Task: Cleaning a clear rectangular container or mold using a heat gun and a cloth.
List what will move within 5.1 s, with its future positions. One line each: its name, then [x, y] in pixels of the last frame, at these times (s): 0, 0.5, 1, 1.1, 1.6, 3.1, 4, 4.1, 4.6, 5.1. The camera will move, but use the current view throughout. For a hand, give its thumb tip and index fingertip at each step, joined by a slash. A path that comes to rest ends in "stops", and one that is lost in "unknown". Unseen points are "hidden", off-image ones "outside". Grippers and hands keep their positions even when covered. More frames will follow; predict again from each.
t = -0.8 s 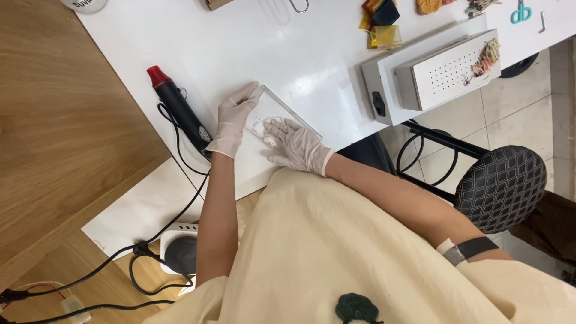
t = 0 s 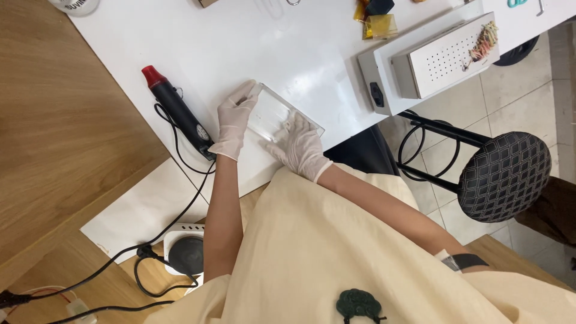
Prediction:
white wiping cloth: [290, 128] [262, 110] [260, 113] [259, 109] [273, 111] [276, 142] [298, 108] [297, 107] [327, 91] [350, 96]
left hand: [259, 97]/[254, 84] [253, 99]/[247, 84] [251, 101]/[244, 86] [251, 102]/[244, 87] [247, 100]/[239, 85] [243, 103]/[234, 90] [256, 95]/[248, 86] [254, 92]/[246, 85] [254, 88]/[246, 81] [262, 98]/[244, 80]
right hand: [265, 147]/[292, 116] [251, 130]/[260, 96] [253, 133]/[257, 107] [252, 128]/[258, 98] [261, 131]/[275, 101] [271, 147]/[271, 138] [305, 98]/[305, 90] [302, 99]/[304, 93] [337, 86]/[332, 88] [358, 90]/[354, 78]

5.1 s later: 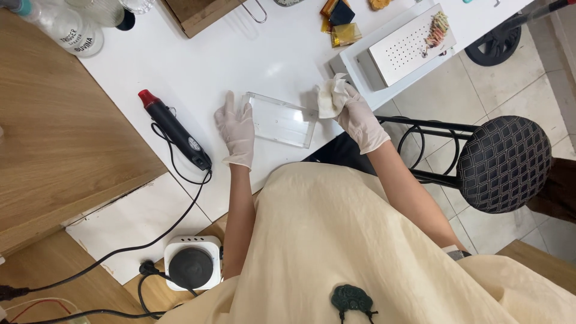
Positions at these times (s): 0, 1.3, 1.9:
clear rectangular plastic container: [281, 121] [177, 105] [148, 121]
left hand: [250, 106]/[233, 93] [163, 136]/[168, 126] [144, 152]/[145, 144]
right hand: [336, 91]/[332, 81] [285, 153]/[268, 141] [243, 147]/[229, 137]

